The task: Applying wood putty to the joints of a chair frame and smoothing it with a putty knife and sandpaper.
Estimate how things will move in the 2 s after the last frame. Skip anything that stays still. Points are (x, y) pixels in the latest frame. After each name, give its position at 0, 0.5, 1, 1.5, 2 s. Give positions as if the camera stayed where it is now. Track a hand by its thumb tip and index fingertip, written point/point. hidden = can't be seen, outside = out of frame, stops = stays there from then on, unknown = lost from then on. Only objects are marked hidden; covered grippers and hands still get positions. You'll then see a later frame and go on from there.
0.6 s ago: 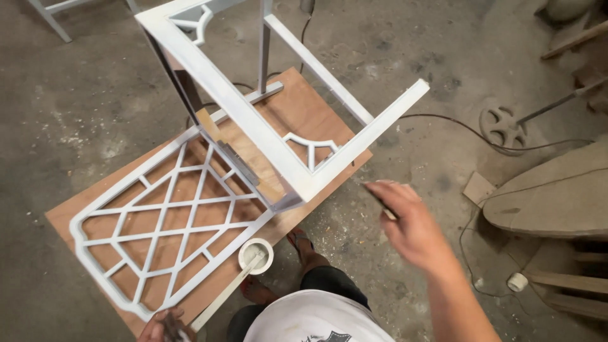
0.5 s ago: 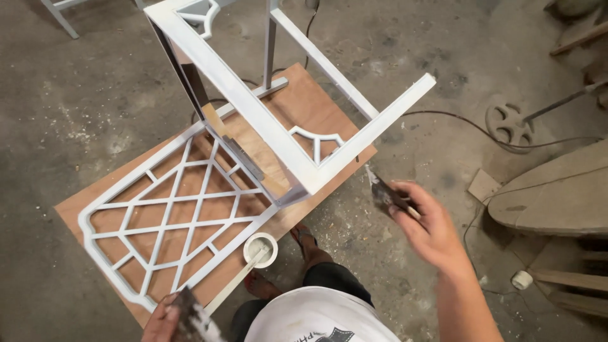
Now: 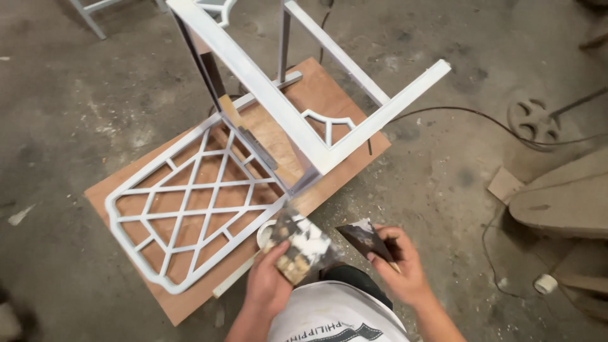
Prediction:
putty-covered wide metal scraper: (298, 245) (367, 246) (325, 280) (262, 337) outside
dark putty knife with wooden handle: (369, 242) (394, 278) (396, 254) (313, 312) outside
left hand: (288, 244)/(293, 230) (357, 243)/(336, 237) (322, 287)/(311, 284) outside outside
right hand: (372, 255)/(378, 241) (388, 278)/(382, 272) (402, 256)/(414, 254) (328, 316)/(298, 311) outside

